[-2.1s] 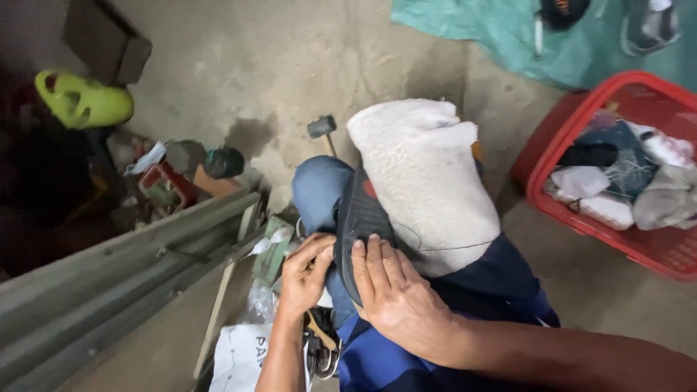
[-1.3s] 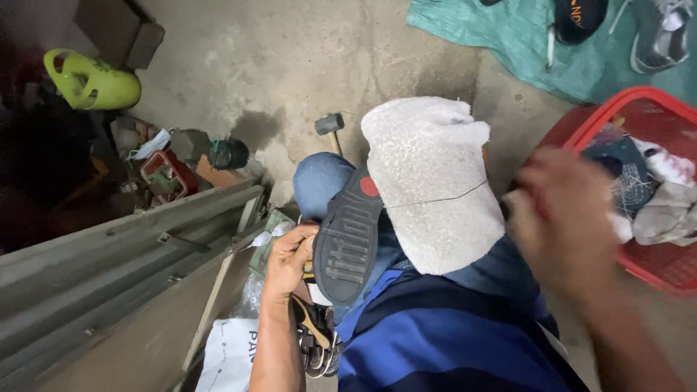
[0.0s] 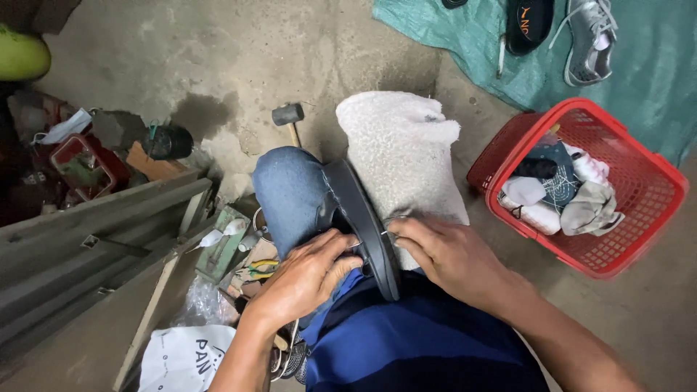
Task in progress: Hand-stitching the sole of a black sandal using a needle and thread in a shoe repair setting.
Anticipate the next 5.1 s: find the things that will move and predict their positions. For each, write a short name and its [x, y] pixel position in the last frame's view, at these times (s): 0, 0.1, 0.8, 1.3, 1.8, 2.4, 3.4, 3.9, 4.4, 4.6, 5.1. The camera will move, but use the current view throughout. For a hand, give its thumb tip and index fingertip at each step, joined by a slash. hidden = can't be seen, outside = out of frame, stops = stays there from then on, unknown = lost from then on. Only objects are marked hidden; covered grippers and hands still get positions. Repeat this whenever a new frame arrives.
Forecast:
black sandal: [360, 229] [360, 228] [354, 223] [348, 221] [351, 225] [361, 220] [381, 215] [383, 215] [386, 214] [388, 207] [376, 206]
stitching awl needle: [355, 246] [355, 246] [331, 258] [283, 284] [289, 277] [293, 262] [382, 238] [382, 231] [301, 299] [166, 370] [187, 311]
black thread: [401, 216] [400, 218] [344, 245] [317, 257] [311, 251] [303, 241] [287, 274] [290, 266] [301, 243] [304, 237] [309, 226]
left hand: [360, 264]/[358, 251] [360, 263]/[360, 251] [360, 264]/[316, 272] [299, 279]/[276, 291] [311, 266]/[292, 290] [314, 256]/[306, 274] [380, 248]/[370, 247] [367, 233]/[374, 220] [336, 305]/[323, 313] [206, 364]/[208, 359] [195, 299]/[192, 298]
right hand: [400, 245]/[390, 228] [401, 250]/[388, 226] [390, 238]/[374, 215] [397, 256]/[375, 222] [418, 253]/[435, 271] [396, 278]/[408, 227] [421, 252]/[422, 211] [424, 250]/[424, 210] [440, 233]/[441, 199] [443, 217]/[444, 185] [426, 213]/[430, 180]

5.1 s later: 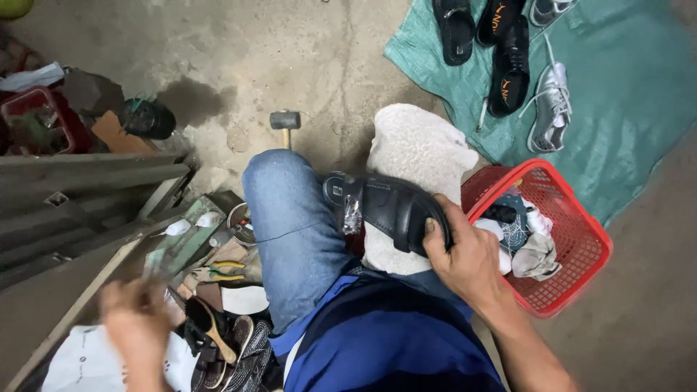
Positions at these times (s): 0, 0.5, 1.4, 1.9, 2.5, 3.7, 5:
black sandal: [388, 211] [377, 214] [365, 219] [386, 218] [403, 216] [399, 205] [396, 200]
stitching awl needle: [142, 299] [338, 228] [332, 228] [334, 252] [204, 224] [421, 213] [419, 199]
black thread: [294, 230] [332, 221] [406, 203] [354, 211] [285, 222] [409, 232] [409, 232]
left hand: [154, 288]/[150, 287] [349, 223]/[351, 226] [353, 218]/[359, 213] [359, 246]/[359, 240] [211, 242]/[207, 225] [409, 249]/[421, 214] [412, 230]/[423, 202]
right hand: [429, 226]/[435, 198] [385, 244]/[405, 197] [503, 204]/[500, 222] [408, 237]/[416, 207] [448, 211]/[436, 216] [459, 207]/[437, 209] [459, 201]/[444, 216]

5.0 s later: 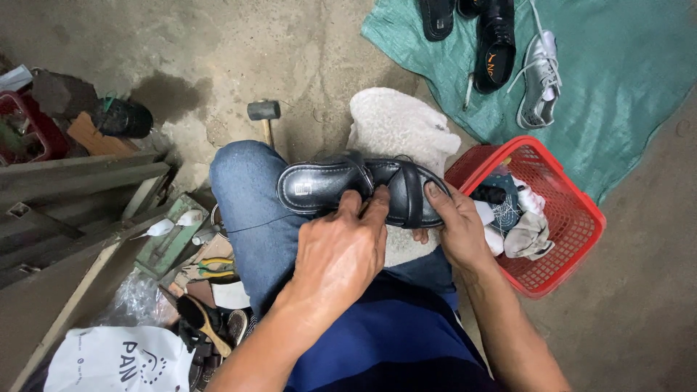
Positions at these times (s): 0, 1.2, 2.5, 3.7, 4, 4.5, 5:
black sandal: [365, 191] [339, 210] [349, 198] [323, 217] [328, 213] [334, 211] [333, 216]
stitching awl needle: [383, 189] [319, 208] [313, 212] [294, 225] [286, 233] [306, 224] [315, 219]
left hand: [376, 222]/[388, 192] [296, 222]/[315, 208] [314, 222]/[314, 208] [303, 231]/[284, 243] [299, 232]/[269, 251] [290, 239]/[303, 223] [305, 233]/[317, 219]
right hand: [432, 188]/[417, 203] [339, 261]/[367, 205] [370, 226]/[369, 201] [322, 270]/[343, 216] [341, 252]/[340, 217] [350, 252]/[351, 215] [344, 269]/[355, 213]

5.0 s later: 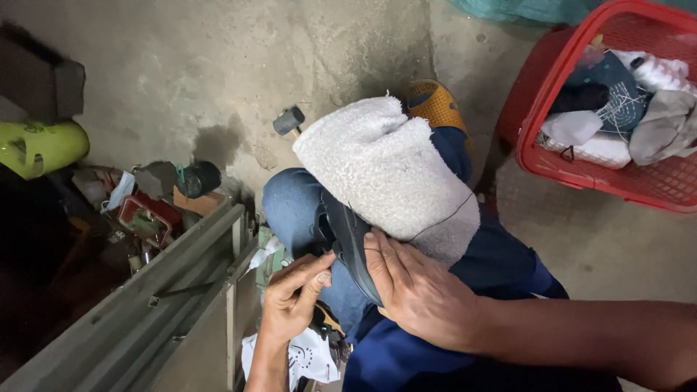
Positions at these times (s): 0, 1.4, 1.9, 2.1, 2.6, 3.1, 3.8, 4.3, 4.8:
black sandal: [351, 244] [351, 255] [349, 258] [349, 259] [342, 265] [313, 299] [378, 222] stops
stitching awl needle: [331, 257] [321, 270] [322, 268] [322, 269] [292, 282] [308, 278] [319, 254] [367, 247] [288, 327]
black thread: [444, 220] [444, 220] [450, 223] [446, 219] [459, 201] [309, 264] [270, 298] [282, 291] [304, 272]
left hand: [326, 277]/[333, 256] [320, 282]/[331, 257] [329, 276]/[335, 262] [330, 274]/[330, 271] [302, 289]/[294, 305] [302, 286]/[320, 307] [346, 252]/[335, 255] [356, 254]/[361, 233] [295, 337]/[296, 317]
right hand: [384, 288]/[366, 239] [350, 240]/[341, 235] [362, 247]/[350, 239] [369, 251]/[351, 239] [367, 256]/[349, 242] [392, 342]/[390, 357] [411, 257]/[434, 236] [413, 252]/[436, 240] [413, 244]/[436, 239]

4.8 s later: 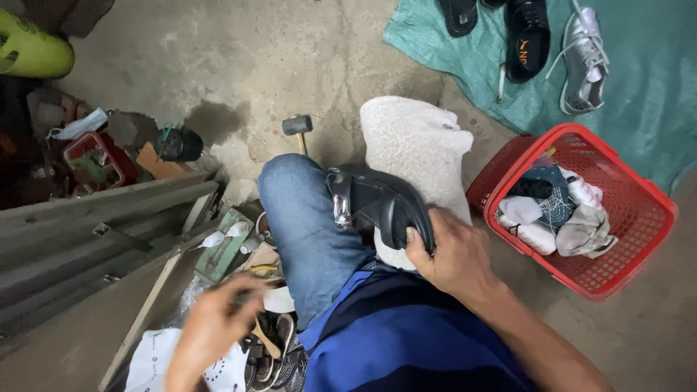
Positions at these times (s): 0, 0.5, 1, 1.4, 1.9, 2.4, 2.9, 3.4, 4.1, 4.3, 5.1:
black sandal: [383, 205] [373, 206] [362, 212] [366, 220] [359, 218] [363, 211] [383, 200] [385, 200] [382, 200] [379, 203] [362, 207]
stitching awl needle: [253, 292] [222, 283] [321, 238] [342, 233] [294, 234] [333, 238] [356, 192] [360, 191] [380, 205] [373, 214] [360, 206]
black thread: [296, 236] [302, 238] [367, 226] [424, 215] [422, 189] stops
left hand: [259, 301]/[262, 286] [230, 282]/[227, 272] [332, 230]/[337, 231] [348, 232]/[358, 222] [293, 257]/[296, 235] [337, 255]/[346, 227] [339, 209]/[356, 195] [345, 202]/[363, 190] [364, 229]/[377, 211] [355, 245]/[369, 215] [339, 218]/[362, 202]
right hand: [414, 232]/[431, 235] [393, 235]/[418, 232] [383, 263]/[411, 244] [621, 204]/[632, 260] [359, 264]/[385, 191] [379, 242]/[398, 181] [405, 215]/[408, 171] [409, 217]/[408, 172] [406, 227]/[411, 202] [399, 238]/[414, 228] [362, 261]/[390, 207]

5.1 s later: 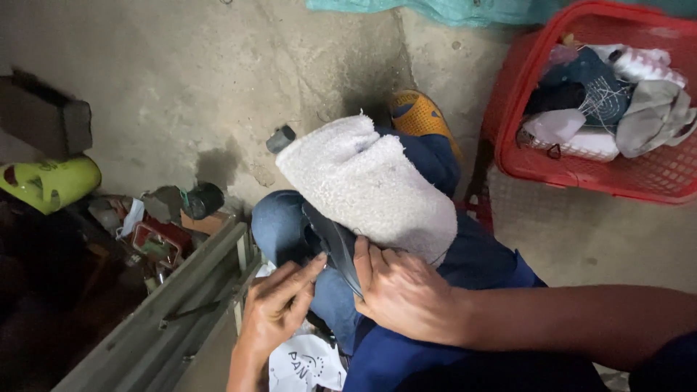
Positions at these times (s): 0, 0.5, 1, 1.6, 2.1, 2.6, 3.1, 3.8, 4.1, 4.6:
black sandal: [335, 246] [335, 243] [324, 252] [324, 267] [302, 280] [318, 274] [318, 269] [315, 274] stops
stitching awl needle: [323, 259] [317, 261] [306, 272] [291, 277] [274, 280] [290, 284] [297, 270] stops
black thread: [438, 257] [438, 257] [438, 257] [358, 209] [381, 214] [329, 240] hidden hidden hidden [383, 159]
left hand: [309, 279]/[322, 258] [317, 269]/[319, 258] [312, 275]/[312, 272] [291, 283]/[294, 282] [276, 284]/[283, 281] [291, 288]/[293, 288] [297, 275]/[295, 273] [299, 290]/[299, 273] [295, 282]/[294, 272] [300, 281]/[298, 272]
right hand: [358, 297]/[359, 239] [358, 295]/[359, 238] [341, 297]/[344, 248] [449, 158]/[455, 142] [331, 311]/[324, 313] [349, 223]/[341, 234] [364, 256]/[333, 220] [398, 208]/[365, 169] [340, 248]/[320, 235] [395, 231]/[377, 222]

